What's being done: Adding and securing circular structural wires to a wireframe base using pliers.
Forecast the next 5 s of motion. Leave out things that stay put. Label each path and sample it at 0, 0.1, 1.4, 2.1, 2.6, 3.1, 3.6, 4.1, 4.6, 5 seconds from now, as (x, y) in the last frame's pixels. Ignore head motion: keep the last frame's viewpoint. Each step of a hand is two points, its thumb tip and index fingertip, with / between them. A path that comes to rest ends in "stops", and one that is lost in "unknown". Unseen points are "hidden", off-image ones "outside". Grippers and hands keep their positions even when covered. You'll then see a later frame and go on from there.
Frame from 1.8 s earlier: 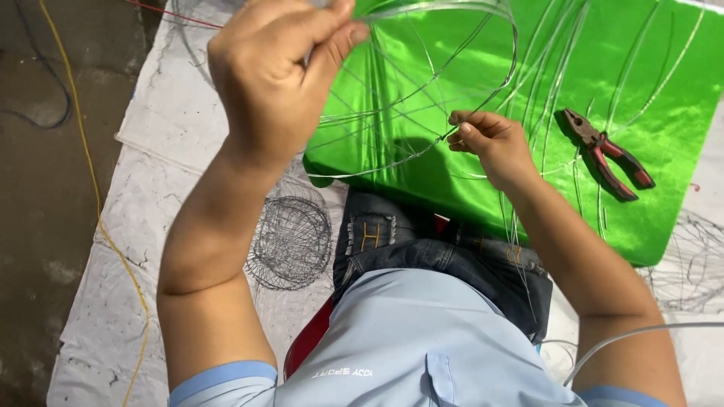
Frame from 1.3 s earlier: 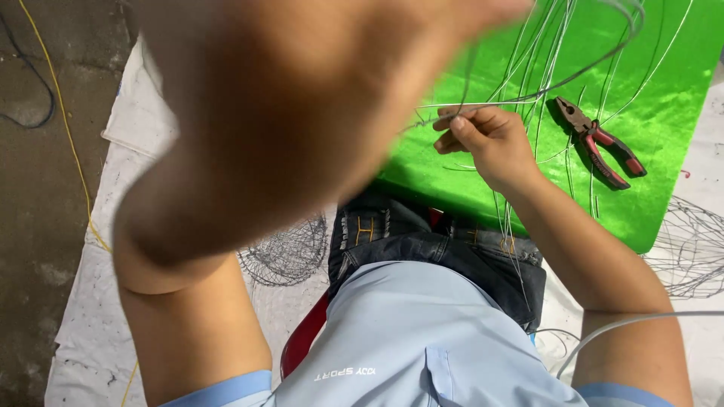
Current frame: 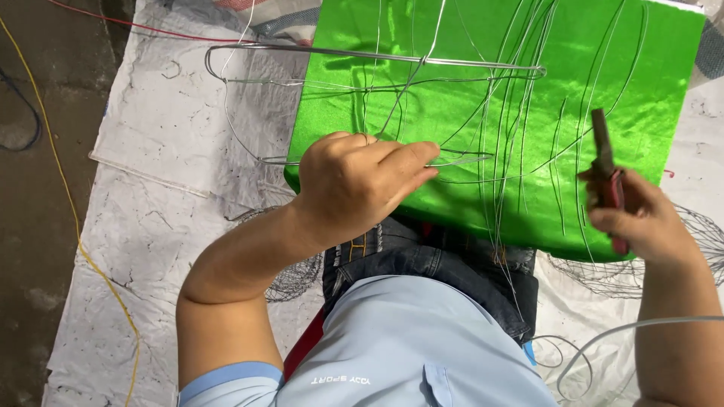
silver wire frame with hoops: (368, 104) (371, 107) (367, 114) (378, 125) (374, 119) (371, 103) (364, 97) (363, 88) (380, 98) (353, 88)
red and black pliers: (609, 181) (566, 214) (514, 203) (519, 213) (535, 206) (528, 173) (525, 162) (528, 154) (539, 149) (549, 156)
left hand: (435, 165)/(424, 157) (437, 168)/(414, 165) (407, 159)/(404, 191) (404, 177)/(400, 212) (421, 166)/(429, 179) (434, 161)/(399, 182) (438, 153)/(402, 172) (432, 136)/(413, 146) (340, 15)/(320, 15) (235, 7)/(220, 16)
right hand: (591, 215)/(582, 184) (563, 244)/(538, 235) (514, 222)/(514, 185) (514, 241)/(539, 263) (547, 239)/(554, 235) (552, 192)/(547, 136) (547, 163)/(546, 123) (521, 183)/(541, 125) (502, 156)/(500, 158) (491, 152)/(504, 130)

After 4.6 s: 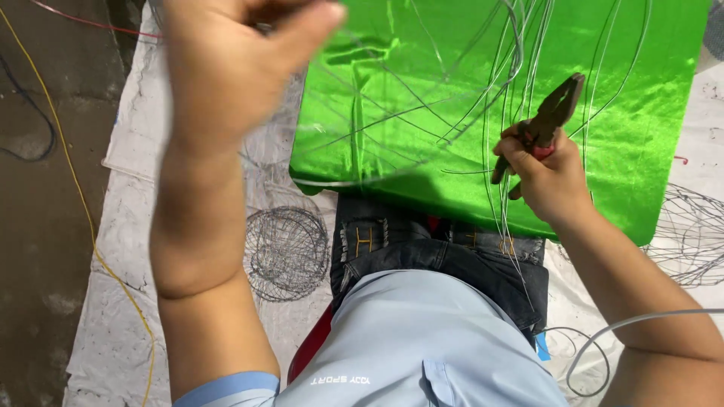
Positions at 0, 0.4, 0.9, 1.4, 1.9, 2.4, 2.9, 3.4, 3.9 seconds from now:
silver wire frame with hoops: (379, 85) (353, 79) (353, 83) (374, 82) (382, 88) (373, 93) (377, 102) (377, 105) (376, 111)
red and black pliers: (541, 130) (542, 134) (540, 98) (540, 93) (536, 101) (532, 113) (530, 126) (528, 141) (542, 136)
left hand: (336, 3)/(316, 4) (234, 2)/(220, 12) (232, 20)/(226, 24) (254, 27)/outside (259, 25)/(269, 17) (250, 6)/(264, 7) (265, 3)/(277, 2) outside/(278, 24) outside/(249, 1)
right hand: (506, 143)/(503, 146) (494, 139)/(506, 116) (496, 101)/(503, 93) (503, 101)/(505, 106) (503, 114)/(502, 118) (496, 128)/(492, 127) (496, 149)/(489, 144) (493, 157)/(485, 154) (502, 170)/(497, 170)

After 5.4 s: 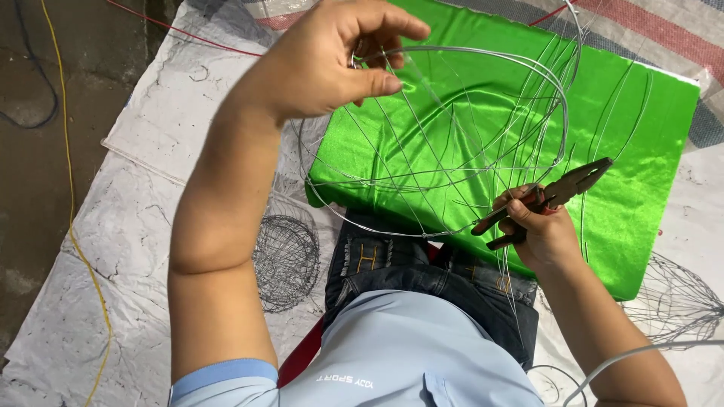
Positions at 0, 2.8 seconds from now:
silver wire frame with hoops: (436, 141) (433, 103)
red and black pliers: (545, 200) (474, 162)
left hand: (401, 82)/(422, 33) (485, 44)/(472, 41)
right hand: (508, 205)/(518, 198) (455, 164)/(452, 154)

